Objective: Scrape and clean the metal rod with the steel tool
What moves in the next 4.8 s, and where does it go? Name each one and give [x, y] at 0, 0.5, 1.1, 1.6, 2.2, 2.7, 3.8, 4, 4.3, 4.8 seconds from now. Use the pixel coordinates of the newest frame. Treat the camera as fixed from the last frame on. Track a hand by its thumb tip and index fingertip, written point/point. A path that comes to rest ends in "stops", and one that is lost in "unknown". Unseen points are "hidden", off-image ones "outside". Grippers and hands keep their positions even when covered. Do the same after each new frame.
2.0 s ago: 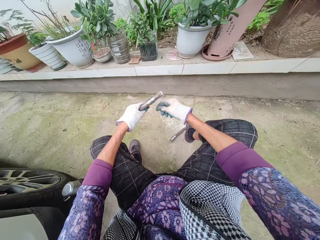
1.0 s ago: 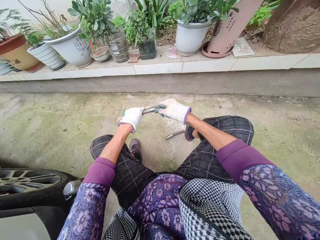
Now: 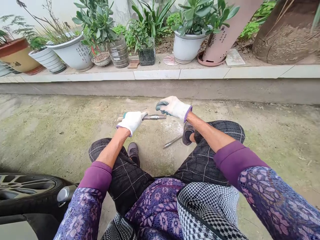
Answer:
long metal rod wound with string: [142, 117] [138, 93] [158, 111] [138, 92] [143, 103] [156, 102] [145, 108] [149, 106] [144, 103] [141, 101]
short metal rod with string: [173, 141] [169, 139] [168, 138] [163, 118] [159, 119] hidden [164, 127] [163, 128] [163, 128] [160, 128]
left hand: [141, 118]/[143, 117] [140, 96]/[141, 96] [155, 112]/[158, 113] [145, 96]/[147, 94] [146, 107]/[149, 107] [159, 106]/[162, 105] [142, 109]/[144, 110] [148, 107]/[149, 106] [144, 104]/[145, 105] [142, 103]/[143, 104]
right hand: [159, 110]/[156, 111] [153, 99]/[152, 103] [169, 101]/[167, 103] [159, 98]/[156, 102] [163, 109]/[162, 112] unknown

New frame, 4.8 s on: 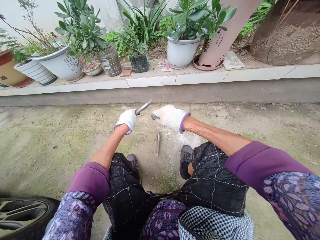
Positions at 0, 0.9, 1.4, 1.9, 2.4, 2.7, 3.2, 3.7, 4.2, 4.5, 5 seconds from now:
long metal rod wound with string: [137, 113] [138, 121] [137, 114] [142, 117] [140, 121] [140, 114] [141, 121] [133, 118] [135, 113] [135, 119] [136, 109]
short metal rod with string: [158, 145] [156, 144] [156, 144] [155, 145] [154, 143] [154, 144] [153, 140] [153, 139] [153, 139] [153, 139] [155, 136]
left hand: [137, 115]/[139, 116] [136, 123]/[139, 123] [137, 115]/[139, 115] [143, 118]/[145, 117] [139, 121]/[140, 122] [143, 119]/[146, 116] [141, 122]/[142, 123] [135, 119]/[136, 119] [139, 115]/[141, 114] [135, 120]/[137, 119] [143, 116]/[146, 111]
right hand: [156, 118]/[156, 119] [152, 122]/[153, 124] [156, 124]/[157, 126] [162, 112]/[160, 114] [152, 112]/[154, 113] [160, 114]/[159, 115] [155, 110]/[156, 112] [151, 123]/[151, 125] [160, 115]/[159, 117] [154, 121]/[152, 121] [160, 112]/[156, 113]

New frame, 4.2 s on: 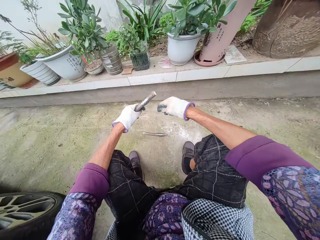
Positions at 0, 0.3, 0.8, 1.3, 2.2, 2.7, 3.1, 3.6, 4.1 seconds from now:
long metal rod wound with string: [137, 109] [136, 116] [138, 106] [135, 103] [147, 92] [149, 98] [151, 94] [164, 90] [160, 106]
short metal rod with string: [154, 134] [155, 134] [157, 131] [157, 129] [156, 129] [157, 128] [156, 128] [156, 128] [151, 130]
left hand: [140, 111]/[143, 110] [137, 116]/[139, 116] [145, 112]/[148, 108] [143, 99]/[140, 96] [156, 97]/[155, 95] [138, 92]/[139, 90] [142, 95]/[141, 98] [150, 109]/[152, 110] [142, 115]/[144, 114]
right hand: [161, 111]/[160, 113] [155, 117]/[154, 117] [161, 108]/[157, 110] [144, 111]/[147, 105] [154, 97]/[153, 93] [154, 102]/[155, 102] [153, 99]/[154, 95] [162, 93]/[164, 92] [155, 107]/[154, 111]

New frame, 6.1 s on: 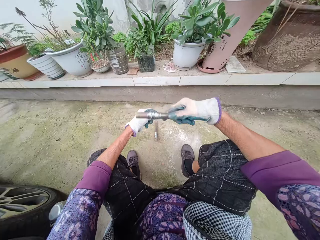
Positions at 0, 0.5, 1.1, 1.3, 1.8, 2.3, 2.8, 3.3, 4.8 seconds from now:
long metal rod wound with string: [171, 117] [178, 101] [176, 122] [176, 112] [172, 111] [176, 109] [171, 129] [171, 106] [169, 101]
left hand: [155, 115]/[157, 116] [158, 119]/[162, 117] [157, 125]/[159, 124] [160, 124]/[162, 121] [157, 118]/[159, 117] [158, 122]/[160, 120] [152, 118]/[154, 116] [154, 115]/[157, 111] [154, 106]/[159, 111]
right hand: [167, 119]/[167, 121] [176, 104]/[177, 102] [170, 125]/[174, 126] [173, 115]/[175, 115] [166, 112]/[166, 114] [174, 112]/[174, 111] [169, 133]/[173, 134] [169, 108]/[171, 110] [166, 104]/[167, 104]

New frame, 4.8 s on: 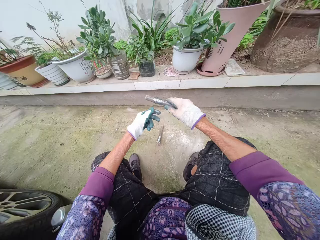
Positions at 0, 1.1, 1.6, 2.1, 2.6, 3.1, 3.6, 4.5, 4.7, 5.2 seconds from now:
long metal rod wound with string: [170, 104] [174, 140] [181, 99] [178, 111] [174, 124] [179, 112] [174, 115] [176, 115] [175, 132] [175, 112]
left hand: [155, 110]/[160, 114] [159, 138]/[161, 137] [159, 124]/[163, 123] [159, 133]/[162, 135] [157, 125]/[160, 125] [159, 125]/[164, 124] [160, 127]/[166, 127] [158, 124]/[161, 123] [157, 124]/[160, 124] [160, 125]/[163, 125]
right hand: [167, 107]/[167, 107] [170, 140]/[172, 139] [177, 102]/[176, 103] unknown

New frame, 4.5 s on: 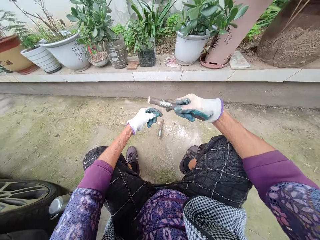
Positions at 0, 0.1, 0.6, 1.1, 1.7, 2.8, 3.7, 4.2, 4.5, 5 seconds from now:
long metal rod wound with string: [177, 108] [174, 126] [175, 105] [175, 115] [176, 127] [175, 130] [173, 113] [172, 104] [162, 103] [142, 111]
short metal rod with string: [161, 129] [161, 130] [162, 128] [161, 128] [162, 129] [167, 132] [168, 133] [171, 134] [172, 134] [174, 136]
left hand: [157, 117]/[161, 116] [156, 117]/[159, 117] [159, 118]/[162, 118] [158, 122]/[161, 121] [158, 125]/[160, 124] [160, 119]/[163, 119] [161, 125]/[166, 125] [163, 109]/[164, 106] [159, 102]/[158, 101] [150, 99]/[151, 101]
right hand: [172, 112]/[168, 113] [173, 129]/[171, 129] [172, 107]/[171, 107] unknown

